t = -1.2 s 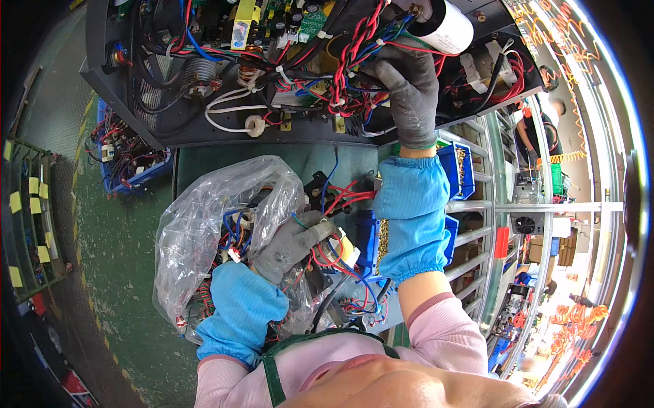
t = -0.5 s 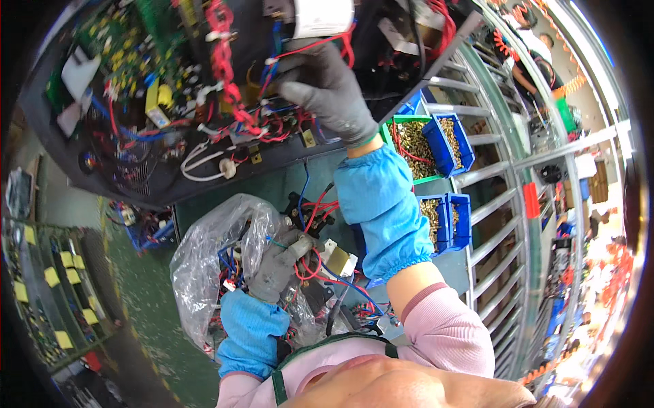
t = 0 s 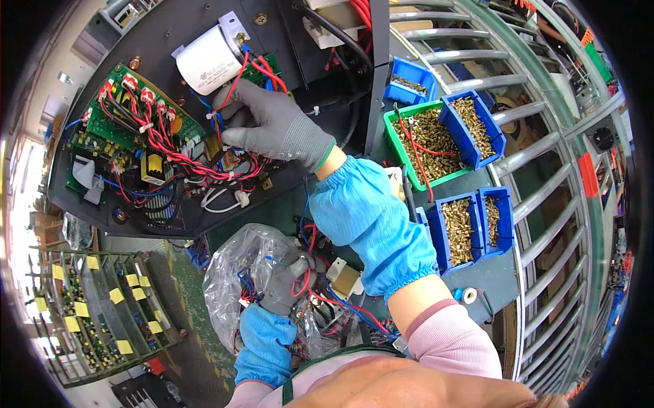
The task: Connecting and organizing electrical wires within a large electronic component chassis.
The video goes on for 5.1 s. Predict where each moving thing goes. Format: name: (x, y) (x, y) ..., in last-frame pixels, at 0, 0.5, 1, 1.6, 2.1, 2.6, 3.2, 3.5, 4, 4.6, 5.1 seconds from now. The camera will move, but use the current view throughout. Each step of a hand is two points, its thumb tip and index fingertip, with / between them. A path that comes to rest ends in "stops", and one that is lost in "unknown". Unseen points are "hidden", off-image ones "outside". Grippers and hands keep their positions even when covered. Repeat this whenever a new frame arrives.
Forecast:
twisted red and black wire bundle: (181, 158) (181, 158) (181, 158) (181, 158) (195, 154) (205, 146) (219, 117) (223, 109) (225, 111) (222, 131) (223, 138)
left hand: (302, 263)/(309, 263) (303, 264)/(303, 248) (311, 259)/(316, 250) (318, 260)/(329, 264) (314, 258)/(324, 261) stops
right hand: (229, 139)/(222, 110) (230, 139)/(219, 111) (236, 119)/(229, 96) (247, 133)/(249, 110) (253, 177)/(264, 165) (246, 157)/(252, 134) (259, 141)/(246, 115) (262, 139)/(250, 115) (260, 142)/(247, 117) (257, 152)/(251, 113) (259, 162)/(260, 145)

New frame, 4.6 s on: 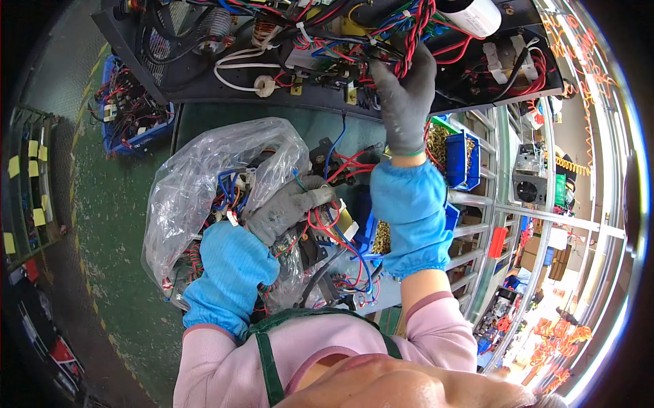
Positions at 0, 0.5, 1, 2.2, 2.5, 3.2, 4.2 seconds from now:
twisted red and black wire bundle: (414, 39) (386, 36) (365, 24) (321, 7) stops
small transformer with red and blue wires: (332, 222) (328, 220) (321, 221) (319, 212) (318, 210) (333, 221) (335, 221)
left hand: (330, 190)/(334, 200) (327, 191)/(330, 198) (322, 191)/(324, 195) (320, 184)/(322, 183) (324, 184)/(326, 186) (320, 193)/(324, 200) (326, 196)/(331, 206)
right hand: (372, 67)/(395, 37) (355, 73)/(362, 60) (334, 70)/(352, 45) (325, 218)/(337, 199) (305, 241)/(316, 230) (410, 82)/(418, 53) (408, 85)/(427, 49)

